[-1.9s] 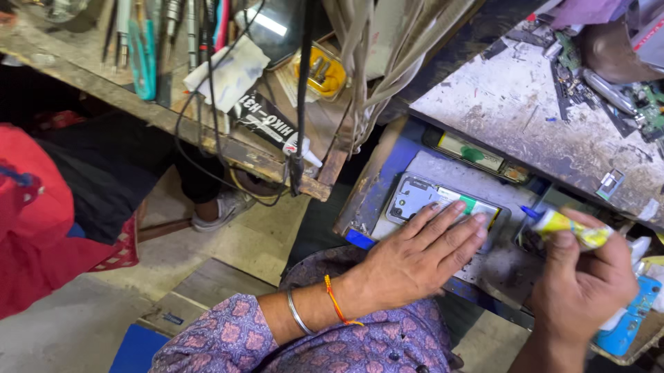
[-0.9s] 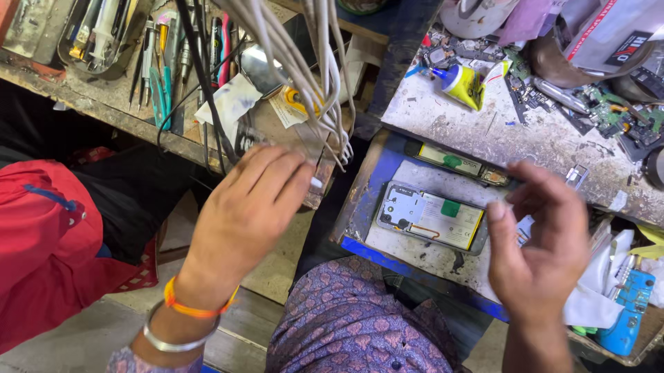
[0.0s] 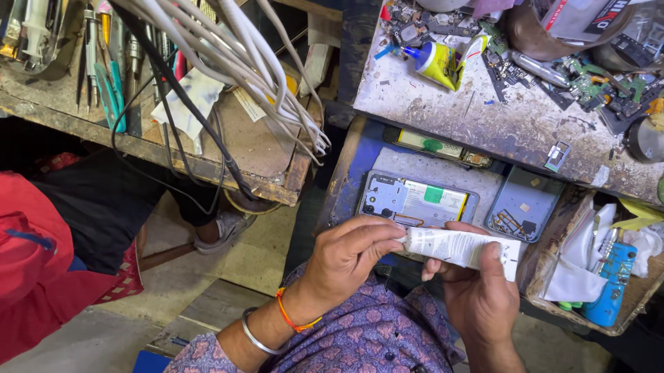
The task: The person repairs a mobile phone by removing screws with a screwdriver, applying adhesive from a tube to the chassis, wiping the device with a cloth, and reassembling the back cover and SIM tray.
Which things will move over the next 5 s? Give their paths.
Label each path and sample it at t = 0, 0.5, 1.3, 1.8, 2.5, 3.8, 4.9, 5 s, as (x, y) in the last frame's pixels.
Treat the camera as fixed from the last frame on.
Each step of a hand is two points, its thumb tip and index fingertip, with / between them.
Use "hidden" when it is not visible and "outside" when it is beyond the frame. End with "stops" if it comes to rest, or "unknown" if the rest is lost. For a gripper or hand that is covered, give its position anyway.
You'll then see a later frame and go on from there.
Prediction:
black and white adhesive tube: (462, 250) (463, 261) (494, 286) (444, 202) (567, 240) (426, 184) (449, 202) (450, 204)
small white tube cap: (399, 239) (392, 265) (401, 277) (394, 252) (385, 219) hidden (437, 250) (437, 250)
left hand: (395, 245)/(399, 230) (381, 260)/(388, 247) (404, 285)/(390, 274) (445, 267)/(446, 242) (387, 230)/(363, 224) (433, 267)/(436, 239) (433, 259)/(425, 238) (433, 260)/(427, 239)
right hand: (498, 246)/(456, 228) (518, 257)/(467, 232) (515, 287)/(482, 267) (446, 197)/(423, 182) (638, 234)/(573, 230) (407, 168)/(405, 161) (444, 178)/(447, 182) (445, 186)/(449, 186)

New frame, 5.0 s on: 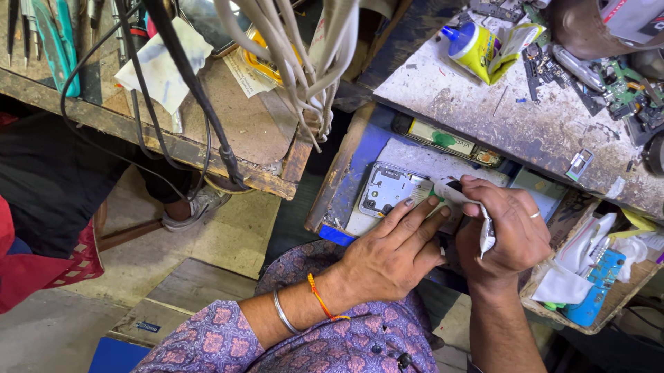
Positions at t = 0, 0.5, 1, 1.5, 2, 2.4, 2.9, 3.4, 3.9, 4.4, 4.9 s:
black and white adhesive tube: (467, 207) (503, 214) (525, 227) (520, 244) (502, 270) (490, 279) (449, 232) (403, 203) (395, 206) (392, 199) (394, 182)
left hand: (440, 262)/(435, 240) (442, 261)/(429, 243) (442, 259)/(429, 243) (443, 256)/(429, 240) (440, 255)/(425, 241) (438, 259)/(426, 243) (431, 303)/(429, 283) (435, 282)/(443, 261) (433, 282)/(437, 266) (433, 280)/(435, 264) (430, 280)/(438, 258)
right hand: (470, 190)/(472, 189) (507, 195)/(507, 197) (542, 210)/(533, 207) (534, 225)/(525, 222) (508, 244)/(505, 246) (476, 249)/(482, 243) (431, 220)/(418, 207) (396, 199)/(380, 183) (380, 191)/(371, 183) (378, 181)/(371, 168) (379, 157)/(378, 155)

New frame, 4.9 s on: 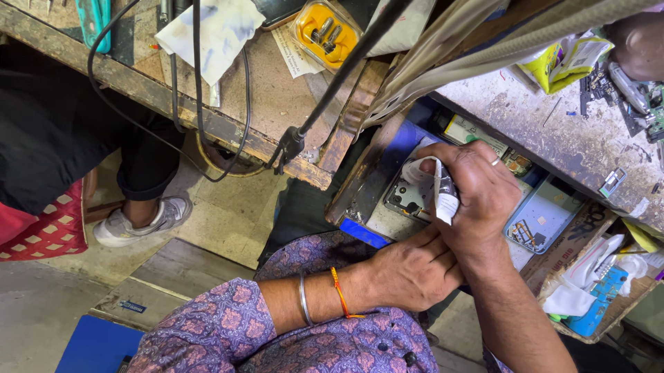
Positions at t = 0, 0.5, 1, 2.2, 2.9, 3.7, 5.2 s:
black and white adhesive tube: (439, 184) (449, 174) (584, 253) (464, 235) (437, 260) (477, 267) (546, 255)
left hand: (453, 284)/(462, 262) (453, 282)/(464, 257) (459, 262)/(454, 248) (432, 207)/(421, 191) (429, 212)/(415, 192) (431, 206)/(418, 188) (431, 205)/(416, 189)
right hand: (425, 157)/(426, 156) (449, 143)/(450, 145) (573, 234)/(569, 222) (446, 214)/(446, 200) (430, 228)/(424, 219) (473, 242)/(465, 238) (541, 231)/(542, 228)

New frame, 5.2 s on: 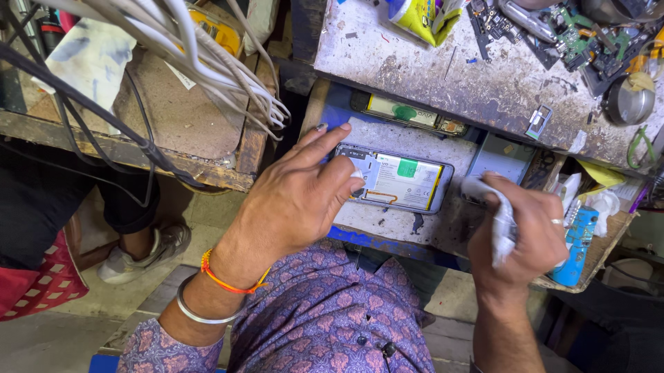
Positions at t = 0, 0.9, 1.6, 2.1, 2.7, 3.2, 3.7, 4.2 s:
black and white adhesive tube: (498, 213) (511, 231) (595, 278) (492, 239) (488, 239) (487, 240) (504, 289) (217, 138)
small white tube cap: (357, 176) (384, 262) (403, 243) (412, 257) (413, 259) (413, 259) (416, 268) hidden
left hand: (359, 185)/(343, 171) (389, 269)/(378, 271) (399, 249)/(394, 246) (415, 271)/(403, 263) (415, 273)/(408, 263) (414, 272)/(407, 264) (415, 278)/(415, 265) (207, 168)/(225, 146)
right hand: (488, 189)/(491, 185) (493, 203)/(493, 197) (555, 254)/(549, 219) (491, 226)/(458, 222) (485, 227)/(455, 223) (483, 229)/(453, 225) (479, 264)/(450, 249) (444, 272)/(469, 219)

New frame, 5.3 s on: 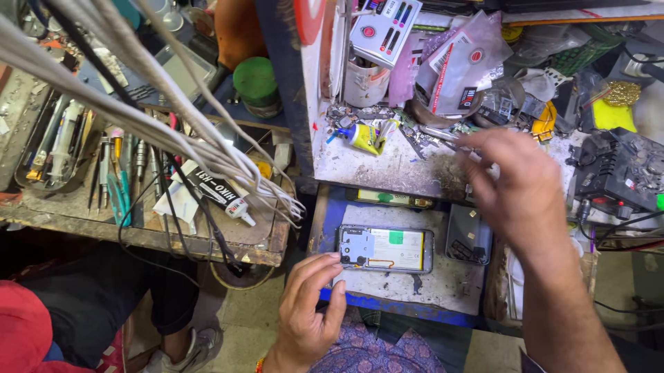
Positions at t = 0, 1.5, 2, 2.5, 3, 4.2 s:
yellow glue tube with blue nozzle: (366, 138) (388, 247) (386, 278) (387, 279) (387, 280) (386, 285)
thin metal pin: hidden (447, 270) (430, 272) (432, 275) (431, 276) (429, 283)
left hand: (339, 283)/(334, 266) (378, 264)/(375, 227) (401, 293)/(399, 272) (404, 301)/(401, 272) (403, 300)/(400, 273) (403, 304)/(402, 278)
right hand: (462, 153)/(463, 133) (465, 270)/(456, 264) (450, 271)/(437, 266) (454, 274)/(439, 269) (451, 273)/(438, 270) (444, 282)/(436, 276)

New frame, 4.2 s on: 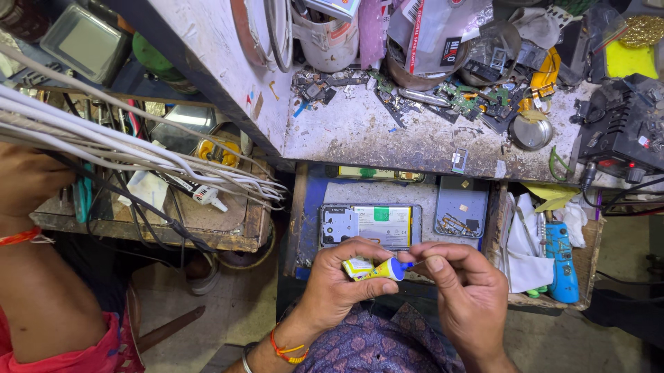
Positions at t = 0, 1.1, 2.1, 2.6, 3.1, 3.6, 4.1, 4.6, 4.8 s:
yellow glue tube with blue nozzle: (371, 270) (373, 271) (372, 274) (358, 263) (244, 209) (239, 201) stops
left hand: (392, 289)/(389, 260) (396, 291)/(393, 261) (392, 294)/(388, 264) (366, 281)/(350, 259) (264, 250)/(207, 223) (356, 294)/(357, 287) (343, 285)/(343, 279) stops
right hand: (435, 260)/(427, 254) (444, 257)/(433, 251) (417, 276)/(413, 263) (437, 279)/(450, 240) (438, 278)/(442, 245) (604, 69)/(603, 72) outside outside outside

